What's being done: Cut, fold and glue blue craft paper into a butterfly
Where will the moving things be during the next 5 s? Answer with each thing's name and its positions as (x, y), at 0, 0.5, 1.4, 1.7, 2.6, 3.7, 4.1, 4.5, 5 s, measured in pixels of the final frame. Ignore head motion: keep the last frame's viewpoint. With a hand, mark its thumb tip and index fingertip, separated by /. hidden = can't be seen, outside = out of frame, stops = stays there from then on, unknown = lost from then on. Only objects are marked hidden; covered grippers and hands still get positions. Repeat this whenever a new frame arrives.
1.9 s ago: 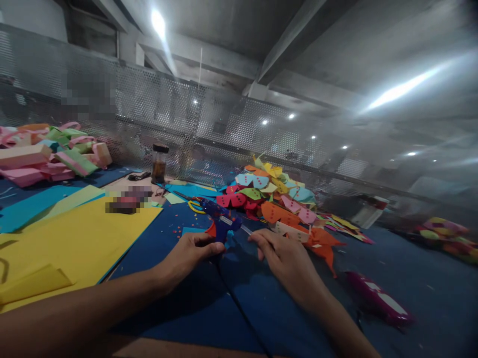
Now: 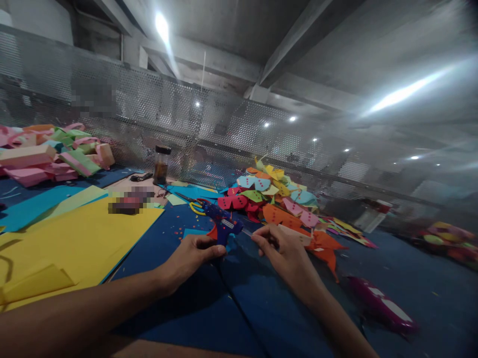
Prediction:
blue hot glue gun: (223, 222) (223, 222) (222, 221) (222, 221) (227, 223) (231, 235) (223, 242) (219, 246) (218, 246)
long clear glue stick: (249, 233) (248, 234) (248, 234) (248, 232) (293, 276) (330, 287) (311, 299) (306, 305) (303, 308)
left hand: (231, 248)/(228, 258) (231, 248)/(229, 257) (231, 247)/(228, 256) (230, 246)/(227, 254) (232, 254)/(219, 243) (188, 224)/(183, 228) stops
right hand: (253, 234)/(254, 242) (252, 233)/(253, 242) (252, 233)/(253, 242) (252, 232)/(248, 234) (214, 238)/(207, 233) (214, 244)/(215, 249) (209, 253)/(216, 256) (208, 254)/(215, 256) (208, 254)/(219, 260)

